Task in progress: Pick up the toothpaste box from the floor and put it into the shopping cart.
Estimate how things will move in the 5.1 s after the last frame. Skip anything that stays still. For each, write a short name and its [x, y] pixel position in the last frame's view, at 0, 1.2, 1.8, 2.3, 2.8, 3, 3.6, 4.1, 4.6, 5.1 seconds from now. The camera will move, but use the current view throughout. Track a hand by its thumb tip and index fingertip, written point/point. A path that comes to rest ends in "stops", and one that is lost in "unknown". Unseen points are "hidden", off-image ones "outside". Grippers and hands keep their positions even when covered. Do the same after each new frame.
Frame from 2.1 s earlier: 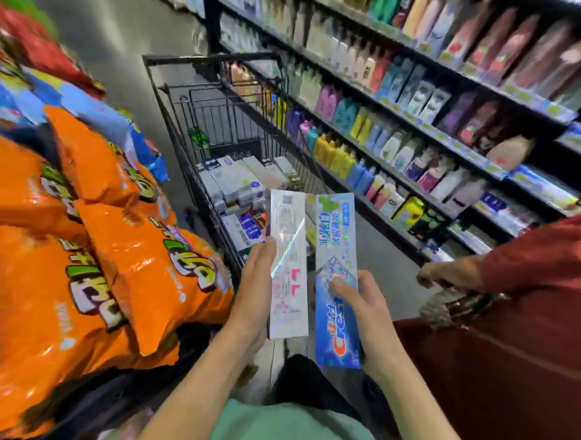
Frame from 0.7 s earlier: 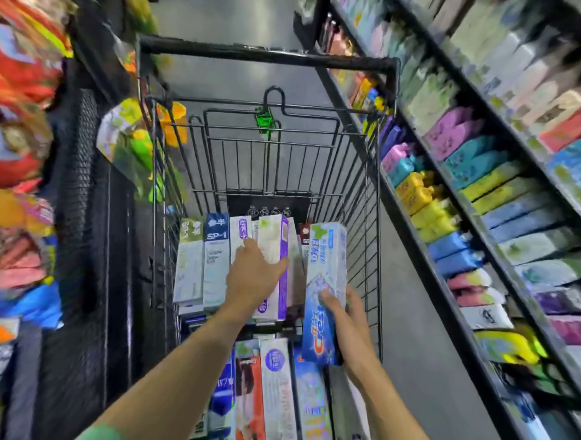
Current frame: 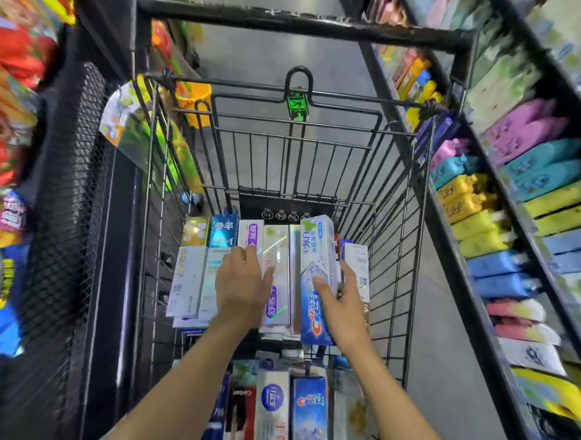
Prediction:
blue Crest toothpaste box with green leaves: [318, 279] [304, 259] stops
left hand: [272, 272]/[251, 257] outside/[350, 407] outside unknown
right hand: [317, 277]/[329, 262] outside unknown

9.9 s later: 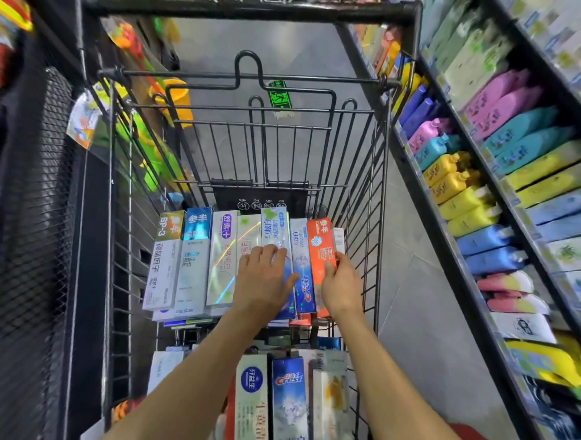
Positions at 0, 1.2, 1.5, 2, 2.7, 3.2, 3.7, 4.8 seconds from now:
left hand: [296, 270]/[282, 246] outside unknown
right hand: [328, 259]/[334, 254] outside unknown

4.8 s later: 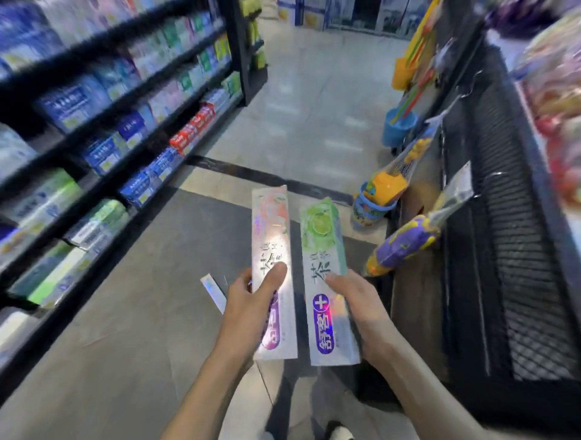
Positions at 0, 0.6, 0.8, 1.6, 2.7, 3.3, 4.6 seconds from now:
peach tea toothpaste box with purple logo: [273, 272] [256, 101] [94, 56] hidden hidden hidden hidden
green tea toothpaste box with purple logo: [328, 281] [413, 39] outside hidden hidden hidden hidden
right hand: [326, 281]/[317, 277] [440, 5]/[371, 23] outside unknown

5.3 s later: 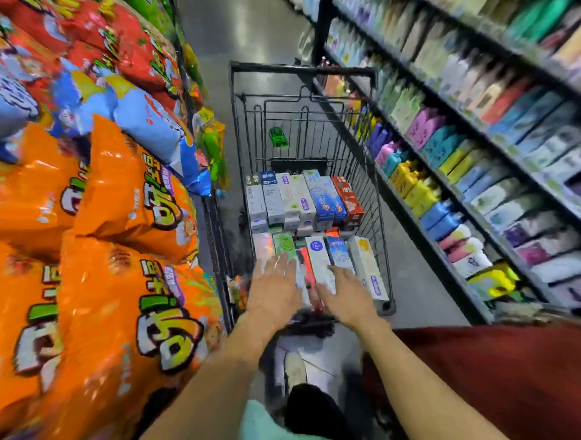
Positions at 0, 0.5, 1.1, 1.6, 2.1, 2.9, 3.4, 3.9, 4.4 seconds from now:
left hand: [299, 286]/[292, 255] outside unknown
right hand: [317, 282]/[329, 269] outside unknown

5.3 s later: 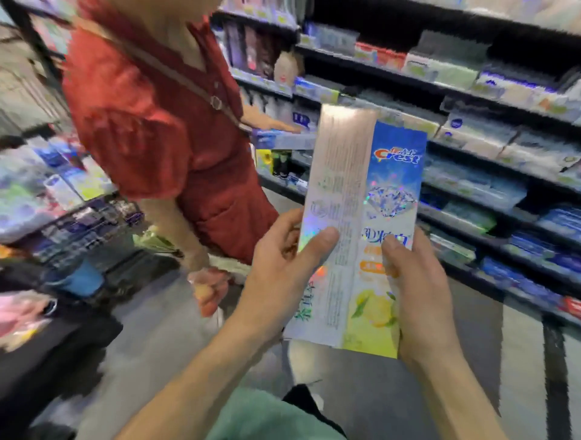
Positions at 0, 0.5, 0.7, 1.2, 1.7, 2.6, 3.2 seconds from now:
pale pink holographic toothpaste box: [330, 226] outside outside outside outside [34, 187] [36, 190]
blue and yellow lemon Crest toothpaste box: [384, 239] outside outside outside outside [43, 151] [51, 170]
left hand: [331, 236]/[327, 225] outside outside outside outside [46, 180]/[25, 195] [41, 190]/[20, 196]
right hand: [381, 242]/[374, 215] outside outside outside [6, 151]/[17, 144] [56, 159]/[63, 153] [57, 173]/[70, 172]

